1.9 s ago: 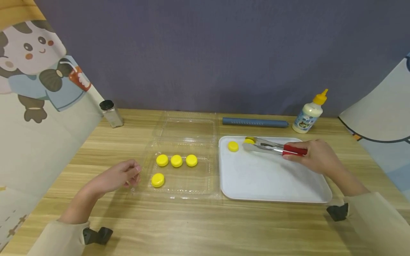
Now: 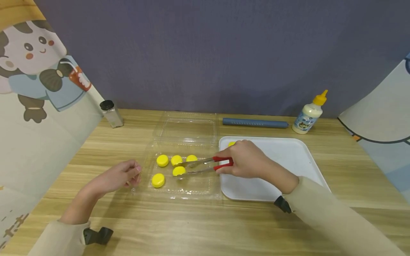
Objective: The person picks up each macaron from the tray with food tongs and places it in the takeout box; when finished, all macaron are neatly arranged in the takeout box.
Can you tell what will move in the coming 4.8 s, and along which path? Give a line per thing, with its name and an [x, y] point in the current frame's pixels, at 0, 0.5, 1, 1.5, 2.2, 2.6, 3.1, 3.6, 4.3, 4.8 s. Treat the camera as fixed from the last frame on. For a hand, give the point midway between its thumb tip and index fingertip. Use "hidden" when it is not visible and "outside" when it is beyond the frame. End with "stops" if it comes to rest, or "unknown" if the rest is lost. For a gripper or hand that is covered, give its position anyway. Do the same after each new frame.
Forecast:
metal tongs with red handles: [208, 165] [201, 170] [204, 167] [232, 154] [261, 147] [262, 148] [261, 149] [263, 148] [255, 147] [233, 162]
yellow macaron: [179, 171] [174, 178] stops
yellow macaron: [232, 144] [232, 144] [232, 144] [232, 144] [232, 144] [232, 144] [234, 146] [236, 143] [221, 145] [200, 163]
right hand: [218, 168] [209, 173] [213, 169] [241, 156] [272, 150] [273, 152] [271, 153] [273, 152] [266, 152] [244, 164]

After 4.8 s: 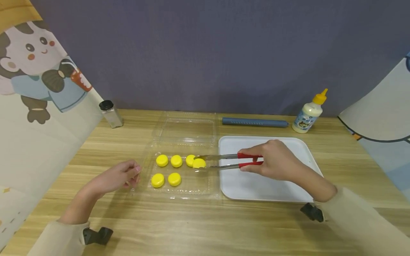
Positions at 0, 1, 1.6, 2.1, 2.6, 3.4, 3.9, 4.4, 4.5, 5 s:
metal tongs with red handles: [232, 161] [219, 168] [221, 167] [219, 168] [219, 165] [263, 147] [303, 148] [340, 163] [342, 165] [343, 173]
yellow macaron: [199, 164] [190, 177] [195, 180] stops
right hand: [243, 164] [229, 170] [230, 170] [229, 170] [229, 167] [271, 150] [314, 152] [348, 162] [351, 165] [352, 174]

